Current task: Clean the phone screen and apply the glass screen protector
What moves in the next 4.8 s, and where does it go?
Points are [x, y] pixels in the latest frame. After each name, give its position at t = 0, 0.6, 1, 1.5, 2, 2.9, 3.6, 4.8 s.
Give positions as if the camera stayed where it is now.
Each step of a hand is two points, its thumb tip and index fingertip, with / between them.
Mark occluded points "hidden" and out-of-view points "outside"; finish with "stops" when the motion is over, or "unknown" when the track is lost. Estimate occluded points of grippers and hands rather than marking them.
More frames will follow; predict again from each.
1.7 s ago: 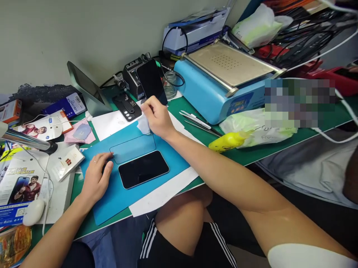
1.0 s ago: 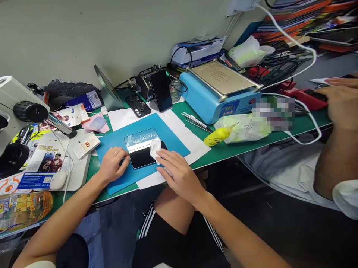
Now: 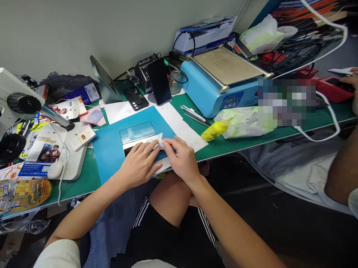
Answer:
white cleaning wipe: [158, 141] [160, 144] [155, 146] [146, 146] [150, 147] [152, 158] [160, 143] [143, 153]
left hand: [161, 164]/[160, 149] [151, 154]/[157, 151] [151, 159]/[153, 156] [164, 168]/[157, 147] [161, 165]/[152, 143] [156, 179]/[159, 150] [170, 165]/[164, 140] [156, 174]/[150, 148]
right hand: [165, 144]/[157, 142] [167, 145]/[160, 142] [158, 153]/[151, 143] [137, 167]/[128, 151] [166, 162]/[158, 153] [169, 150]/[167, 129] [169, 146]/[165, 127] [171, 149]/[166, 130]

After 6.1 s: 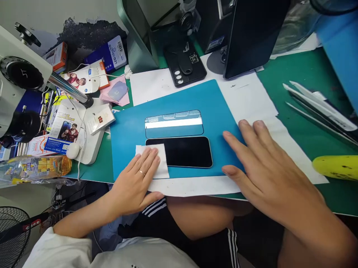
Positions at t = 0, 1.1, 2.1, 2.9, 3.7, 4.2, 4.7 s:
white cleaning wipe: [153, 162] [159, 164] [159, 160] [192, 151] [205, 155] [194, 159] [187, 163]
left hand: [165, 197]/[162, 157] [182, 193]/[173, 151] [181, 188]/[172, 150] [209, 199]/[208, 148] [209, 192]/[217, 153] [204, 195]/[212, 159] [216, 203]/[202, 157]
right hand: [221, 168]/[228, 131] [219, 167]/[227, 129] [215, 163]/[221, 129] [216, 160]/[224, 126] [236, 170]/[226, 127] [218, 165]/[224, 130] [220, 160]/[228, 128]

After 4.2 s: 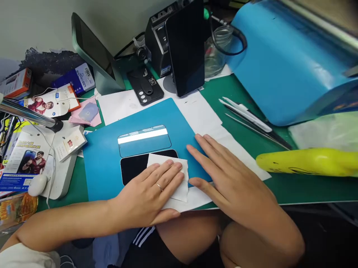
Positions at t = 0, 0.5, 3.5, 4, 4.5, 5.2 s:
white cleaning wipe: [169, 176] [163, 182] [156, 171] [157, 170] [159, 175] [158, 166]
left hand: [183, 216]/[184, 174] [195, 225]/[175, 174] outside unknown
right hand: [189, 180]/[187, 145] [191, 175]/[188, 144] [146, 202]/[147, 165] [146, 200]/[148, 162] [154, 202]/[149, 170] [157, 188]/[149, 165]

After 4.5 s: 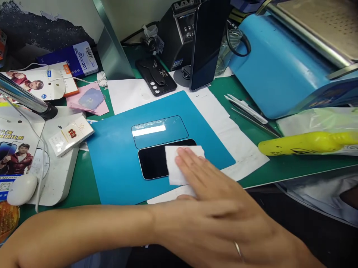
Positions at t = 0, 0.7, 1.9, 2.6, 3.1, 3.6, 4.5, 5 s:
white cleaning wipe: [183, 164] [181, 155] [165, 168] [180, 169] [174, 175] [152, 165] [148, 163] [189, 163]
right hand: [179, 193]/[174, 158] [177, 179]/[175, 153] [157, 228]/[152, 166] [170, 220]/[168, 165] [162, 229]/[160, 168] [135, 217]/[142, 158] [124, 223]/[134, 158] [176, 201]/[184, 155]

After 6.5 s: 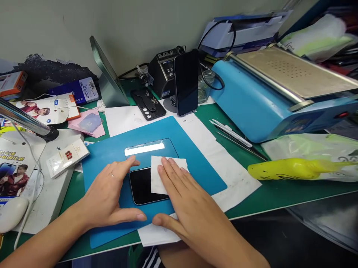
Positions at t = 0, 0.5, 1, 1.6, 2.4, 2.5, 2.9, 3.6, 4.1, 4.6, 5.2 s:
white cleaning wipe: [168, 174] [139, 185] [151, 194] [173, 185] [176, 176] [173, 172] [140, 186] [161, 179] [195, 152] [190, 152] [184, 153]
left hand: [145, 222]/[136, 156] [142, 236]/[149, 172] [136, 232]/[150, 177] [126, 184]/[133, 178] [136, 191]/[138, 191] [133, 187]/[135, 182] [124, 181]/[130, 168] [124, 173]/[128, 162] [122, 169]/[120, 160] [125, 169]/[122, 151] [128, 173]/[124, 155]
right hand: [150, 212]/[155, 164] [110, 243]/[119, 180] [129, 241]/[139, 186] [152, 215]/[164, 168] [162, 215]/[168, 174] [160, 207]/[165, 168] [116, 237]/[129, 185] [155, 202]/[148, 179] [202, 150]/[190, 140] [157, 146]/[156, 143] [153, 147]/[155, 148]

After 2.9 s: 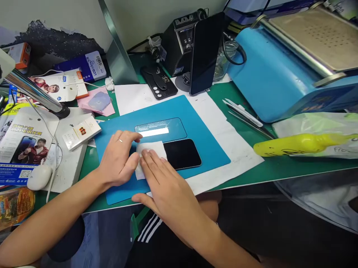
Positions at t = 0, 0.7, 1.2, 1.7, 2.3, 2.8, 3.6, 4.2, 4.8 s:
white cleaning wipe: [150, 158] [170, 153] [205, 128] [199, 129] [193, 130] [196, 125] stops
black-rimmed glass screen protector: [161, 130] [161, 130] [161, 130] [161, 132] [159, 135] [162, 136] [173, 157] stops
left hand: [138, 151]/[142, 141] [137, 144]/[139, 137] [134, 143]/[132, 135] [136, 143]/[133, 128] [139, 147]/[135, 132] [146, 149]/[132, 122] [158, 174]/[156, 143] [158, 177]/[156, 145] [159, 174]/[157, 143]
right hand: [130, 197]/[140, 158] [165, 170]/[158, 152] [214, 125]/[202, 116] [167, 123]/[165, 122] [164, 124]/[164, 126] [169, 128]/[176, 128] [192, 163]/[186, 158] [189, 167]/[184, 137] [191, 170]/[187, 140]

